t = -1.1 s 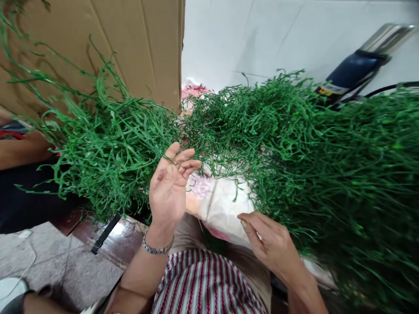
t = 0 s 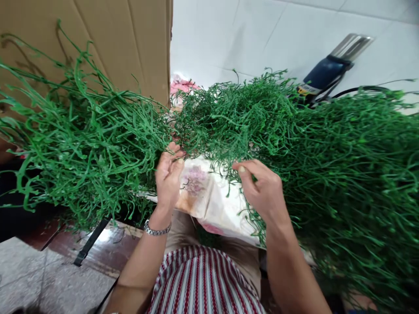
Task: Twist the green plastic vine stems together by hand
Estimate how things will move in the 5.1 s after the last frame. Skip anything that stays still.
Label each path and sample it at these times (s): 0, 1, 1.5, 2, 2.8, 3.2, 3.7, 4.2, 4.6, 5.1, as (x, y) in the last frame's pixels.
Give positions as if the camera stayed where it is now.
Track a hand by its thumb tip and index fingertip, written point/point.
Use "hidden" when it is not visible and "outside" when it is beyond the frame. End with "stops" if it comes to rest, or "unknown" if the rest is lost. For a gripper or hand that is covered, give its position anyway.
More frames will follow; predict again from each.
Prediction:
branched green plastic vine sprig: (226, 155) (203, 225) (215, 226) (216, 219) (210, 223) (213, 223) (230, 224) (226, 227) (229, 228) (225, 240)
left hand: (183, 159)/(177, 145) (196, 212)/(197, 205) (206, 230)/(220, 227) (205, 200)/(208, 200) (213, 215)/(211, 216) (207, 215)/(206, 215) (222, 223)/(230, 216) (225, 222)/(226, 223) (226, 224)/(227, 227) (224, 233)/(219, 244)
right hand: (238, 170)/(230, 171) (230, 233)/(224, 227) (215, 216)/(211, 217) (226, 228)/(219, 230) (213, 231)/(211, 240) (256, 225)/(251, 215) (244, 221)/(237, 218) (241, 224)/(230, 210) (232, 227)/(230, 220) (230, 238)/(228, 236)

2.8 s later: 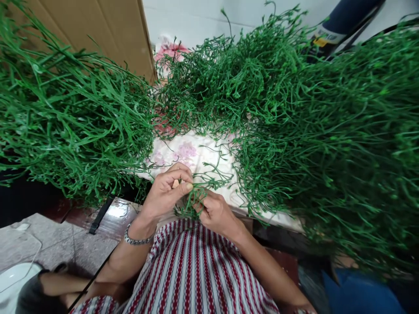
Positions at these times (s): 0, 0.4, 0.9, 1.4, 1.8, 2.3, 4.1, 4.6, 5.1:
branched green plastic vine sprig: (195, 194) (195, 193) (211, 194) (207, 196) (210, 197) (207, 208) (182, 214) (197, 206) (200, 210)
left hand: (194, 185)/(194, 186) (188, 185)/(188, 186) (202, 192)/(210, 186) (207, 192)/(207, 192) (208, 193)/(210, 197) (207, 202)/(203, 212) (184, 221)/(185, 232) (196, 197)/(199, 194) (202, 198)/(200, 189)
right hand: (200, 202)/(198, 210) (239, 193)/(233, 184) (227, 190)/(220, 187) (221, 192)/(212, 180) (213, 196)/(211, 190) (211, 206)/(211, 205) (253, 220)/(242, 224) (200, 206)/(201, 189) (202, 203)/(201, 192)

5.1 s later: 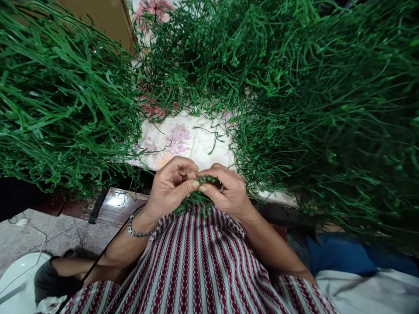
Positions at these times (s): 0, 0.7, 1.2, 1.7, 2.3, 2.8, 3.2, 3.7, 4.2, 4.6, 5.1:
branched green plastic vine sprig: (198, 194) (201, 199) (189, 213) (217, 181) (210, 191) (224, 175) (222, 180) (219, 180) (217, 183) (214, 183) (212, 181)
small bunch of green plastic stem pieces: (209, 180) (211, 195) (226, 209) (237, 165) (260, 195) (245, 167) (241, 172) (239, 171) (236, 172) (233, 169) (262, 163)
left hand: (199, 182)/(196, 172) (197, 193)/(194, 202) (205, 200)/(196, 206) (222, 164)/(216, 169) (219, 172)/(214, 178) (243, 151)/(236, 151) (237, 153)/(227, 158) (235, 152)/(225, 159) (235, 152)/(226, 156) (228, 151)/(220, 156) (223, 137)/(214, 144)
right hand: (199, 187)/(198, 176) (203, 199)/(208, 200) (223, 215)/(223, 215) (226, 166)/(224, 164) (258, 192)/(253, 196) (230, 167)/(228, 160) (231, 169)/(230, 174) (232, 168)/(231, 171) (222, 167)/(222, 166) (221, 165)/(221, 170) (252, 157)/(246, 160)

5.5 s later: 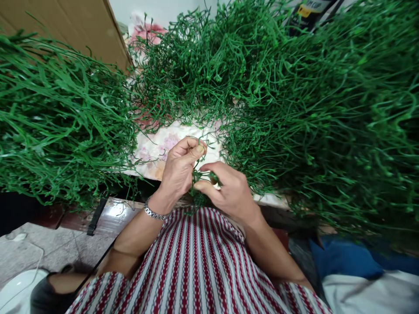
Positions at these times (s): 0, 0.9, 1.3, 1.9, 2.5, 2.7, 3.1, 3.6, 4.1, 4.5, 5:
branched green plastic vine sprig: (197, 185) (199, 191) (198, 195) (195, 212) (198, 215) (197, 213) (192, 213) (192, 216) (199, 203) (185, 231) (199, 192)
small bunch of green plastic stem pieces: (213, 178) (216, 179) (214, 185) (215, 194) (218, 198) (218, 195) (214, 199) (236, 195) (216, 188) (218, 219) (215, 183)
left hand: (207, 147)/(201, 152) (203, 177)/(200, 178) (204, 185)/(196, 187) (204, 195)/(184, 198) (205, 200)/(189, 205) (208, 198)/(187, 202) (207, 201)/(188, 205) (200, 200)/(191, 205) (204, 185)/(191, 196) (205, 230)/(193, 233) (203, 180)/(199, 184)
right hand: (201, 179)/(204, 172) (203, 182)/(207, 178) (201, 191)/(205, 183) (204, 199)/(206, 203) (208, 204)/(208, 207) (207, 202)/(208, 203) (205, 202)/(206, 204) (225, 205)/(223, 209) (202, 190)/(206, 187) (214, 238)/(215, 236) (202, 184)/(202, 174)

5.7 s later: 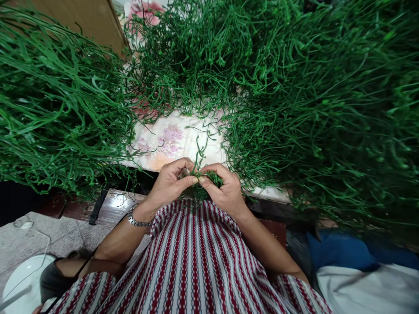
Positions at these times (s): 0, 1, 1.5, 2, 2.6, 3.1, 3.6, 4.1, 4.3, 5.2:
branched green plastic vine sprig: (197, 183) (192, 192) (191, 199) (187, 189) (194, 180) (187, 189) (182, 174) (187, 176) (184, 178) (185, 187)
small bunch of green plastic stem pieces: (214, 179) (207, 187) (206, 196) (212, 182) (200, 185) (213, 182) (225, 176) (205, 175) (202, 179) hidden
left hand: (200, 178)/(194, 175) (199, 185)/(183, 190) (200, 201)/(184, 204) (194, 181)/(187, 188) (196, 174)/(184, 187) (194, 176)/(191, 191) (187, 161)/(188, 174) (193, 162)/(195, 170) (188, 158)/(191, 169) (169, 150)/(168, 166)
right hand: (201, 177)/(200, 170) (203, 184)/(199, 185) (198, 196)/(204, 202) (202, 183)/(200, 184) (201, 182)/(199, 187) (201, 186)/(199, 191) (213, 174)/(208, 176) (188, 177)/(192, 175) (191, 179)/(196, 184) (257, 171)/(275, 139)

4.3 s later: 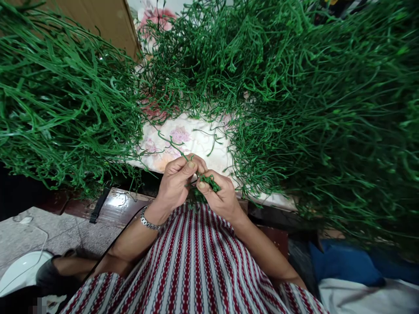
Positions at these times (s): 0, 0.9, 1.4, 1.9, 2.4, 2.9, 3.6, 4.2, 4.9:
branched green plastic vine sprig: (192, 181) (194, 190) (200, 187) (190, 183) (185, 184) (192, 185) (198, 185) (199, 187) (198, 205)
left hand: (198, 161)/(200, 173) (181, 152)/(178, 168) (200, 152)/(197, 167) (187, 150)/(185, 167) (182, 145)/(182, 162) (181, 146)/(190, 164) (200, 176)/(200, 178) (203, 178)/(201, 177) (204, 204)/(198, 209)
right hand: (199, 182)/(203, 188) (266, 177)/(287, 147) (237, 180)/(239, 166) (265, 184)/(258, 183) (251, 190)/(250, 185) (204, 188)/(204, 175) (206, 180)/(203, 173) (206, 179)/(203, 176) (209, 200)/(208, 206)

